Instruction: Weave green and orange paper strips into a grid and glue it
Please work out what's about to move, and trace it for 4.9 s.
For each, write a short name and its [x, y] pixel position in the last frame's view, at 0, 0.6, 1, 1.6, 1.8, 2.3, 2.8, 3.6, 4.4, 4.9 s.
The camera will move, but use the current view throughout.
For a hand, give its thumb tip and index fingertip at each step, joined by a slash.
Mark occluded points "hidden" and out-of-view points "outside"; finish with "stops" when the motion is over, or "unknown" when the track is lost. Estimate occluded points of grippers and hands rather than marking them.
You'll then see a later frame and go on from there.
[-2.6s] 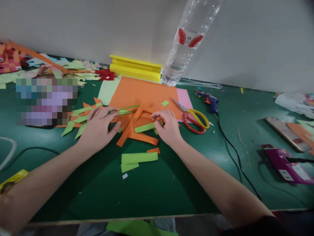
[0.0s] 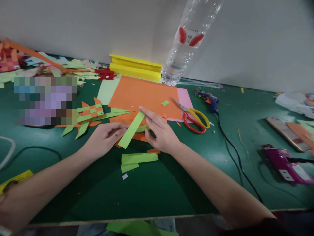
green paper strip: [132, 129] [134, 119] [135, 123] [133, 128] [133, 128] [134, 128] [135, 123] [135, 121] [135, 121] [149, 107]
left hand: [129, 130]/[129, 135] [127, 128]/[126, 130] [127, 130]/[131, 123] [127, 127]/[126, 119] [127, 127]/[125, 124] [126, 128]/[124, 128] [124, 124]/[121, 126] [124, 123]/[121, 124] [123, 123]/[121, 122] [121, 123]/[122, 117]
right hand: [148, 130]/[136, 116] [149, 129]/[144, 124] [139, 132]/[142, 114] [142, 131]/[140, 123] [142, 131]/[140, 124] [142, 131]/[140, 124] [145, 124]/[147, 117] [149, 120]/[151, 116] [149, 120]/[152, 116] [161, 111]/[167, 103]

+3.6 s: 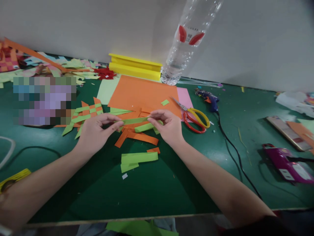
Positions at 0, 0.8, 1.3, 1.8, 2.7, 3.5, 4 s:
green paper strip: [134, 121] [135, 120] [148, 107] [148, 110] stops
green paper strip: [144, 128] [144, 128] [144, 128] [147, 126] [148, 117] [149, 118] [146, 117]
green paper strip: [140, 157] [140, 157] [140, 157] [140, 157] [140, 147] [140, 148] [135, 148]
orange paper strip: [143, 138] [143, 138] [143, 138] [143, 138] [143, 138] [148, 138] [139, 117]
left hand: [123, 123]/[120, 124] [123, 123]/[121, 122] [120, 122]/[122, 117] [136, 153]/[143, 140] [134, 150]/[141, 144] [133, 145]/[141, 140] [125, 131]/[133, 117]
right hand: [148, 119]/[150, 116] [149, 119]/[152, 115] [161, 110]/[167, 103] [155, 124]/[148, 120] [156, 121]/[151, 114] [156, 120]/[153, 110] [149, 124]/[145, 112]

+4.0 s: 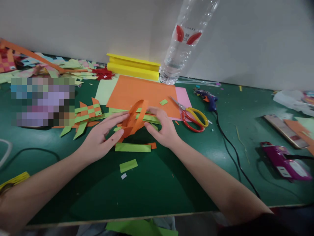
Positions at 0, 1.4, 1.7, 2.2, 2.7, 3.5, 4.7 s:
green paper strip: [150, 119] [150, 119] [150, 119] [150, 119] [150, 119] [148, 119] [161, 115]
orange paper strip: [137, 117] [133, 135] [133, 128] [132, 124] [132, 123] [125, 119] [130, 122]
left hand: [124, 131]/[131, 116] [128, 136]/[132, 137] [121, 128]/[128, 127] [120, 123]/[122, 121] [119, 121]/[119, 121] [113, 115]/[112, 115] [118, 119]/[117, 122]
right hand: [147, 124]/[144, 112] [138, 135]/[137, 136] [139, 132]/[139, 131] [144, 123]/[145, 125] [145, 122]/[146, 123] [154, 122]/[151, 117] [155, 110]/[157, 110]

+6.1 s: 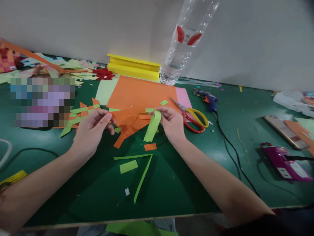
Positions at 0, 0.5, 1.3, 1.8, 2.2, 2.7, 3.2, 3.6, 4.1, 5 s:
green paper strip: [154, 123] [159, 110] [155, 114] [155, 114] [153, 117] [155, 117] [153, 121] [154, 120] [154, 120] [148, 126]
orange paper strip: [128, 116] [127, 117] [131, 125] [131, 125] [129, 122] [129, 122] [131, 125] [132, 125] [130, 123] [134, 127]
left hand: [112, 115]/[111, 118] [112, 114]/[109, 117] [119, 121]/[112, 115] [118, 120]/[111, 115] [115, 118]/[108, 113] [116, 119]/[109, 113] [120, 120]/[112, 116] [121, 120]/[114, 116] [117, 117]/[110, 111] [126, 123]/[119, 119]
right hand: [154, 112]/[154, 111] [157, 109]/[157, 114] [152, 114]/[153, 118] [154, 112]/[158, 117] [154, 115]/[154, 114] [153, 116]/[153, 113] [150, 119]/[150, 116] [150, 117]/[150, 115] [151, 116]/[152, 114] [146, 119]/[150, 117]

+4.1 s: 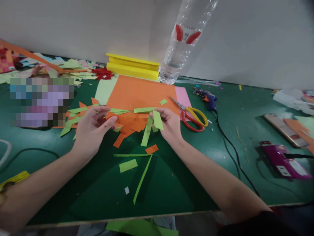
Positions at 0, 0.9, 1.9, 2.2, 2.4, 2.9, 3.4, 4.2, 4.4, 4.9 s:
green paper strip: [153, 119] [148, 125] [144, 120] [137, 124] [137, 127] [144, 127] [124, 118] [128, 135] [127, 131] [126, 123]
orange paper strip: [129, 123] [133, 126] [132, 133] [131, 124] [131, 121] [136, 116] [146, 112] [141, 128] [140, 129] [141, 121]
left hand: [116, 117]/[109, 111] [125, 123]/[118, 118] [125, 123]/[120, 120] [125, 123]/[120, 119] [126, 123]/[121, 117] [124, 121]/[122, 121] [119, 119]/[116, 117] [133, 137]/[131, 118] [130, 132]/[127, 118] [125, 125]/[121, 116]
right hand: [151, 115]/[151, 113] [145, 118]/[149, 116] [136, 134]/[136, 121] [136, 131]/[136, 132] [139, 127]/[138, 129] [146, 118]/[144, 121] [152, 113]/[150, 116] [142, 130]/[139, 130] [141, 132]/[138, 132] [147, 123]/[145, 127]

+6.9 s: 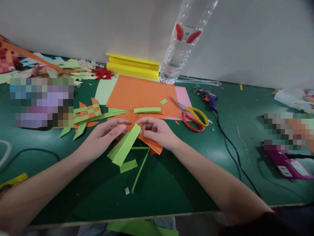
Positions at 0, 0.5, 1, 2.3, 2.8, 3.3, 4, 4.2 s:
green paper strip: [127, 144] [124, 149] [122, 150] [121, 150] [123, 150] [121, 150] [122, 155] [122, 151]
orange paper strip: [148, 141] [145, 145] [145, 142] [140, 139] [140, 140] [141, 139] [146, 149] [146, 147]
left hand: [127, 126]/[132, 126] [134, 134]/[133, 129] [132, 133]/[132, 130] [130, 132]/[128, 131] [132, 134]/[132, 132] [131, 133]/[130, 133] [134, 141]/[134, 135] [136, 141]/[136, 134]
right hand: [139, 134]/[136, 126] [135, 140]/[131, 134] [135, 137]/[136, 132] [133, 138]/[137, 141] [133, 138]/[137, 141] [134, 139]/[138, 141] [134, 144]/[136, 143] [134, 142]/[137, 141]

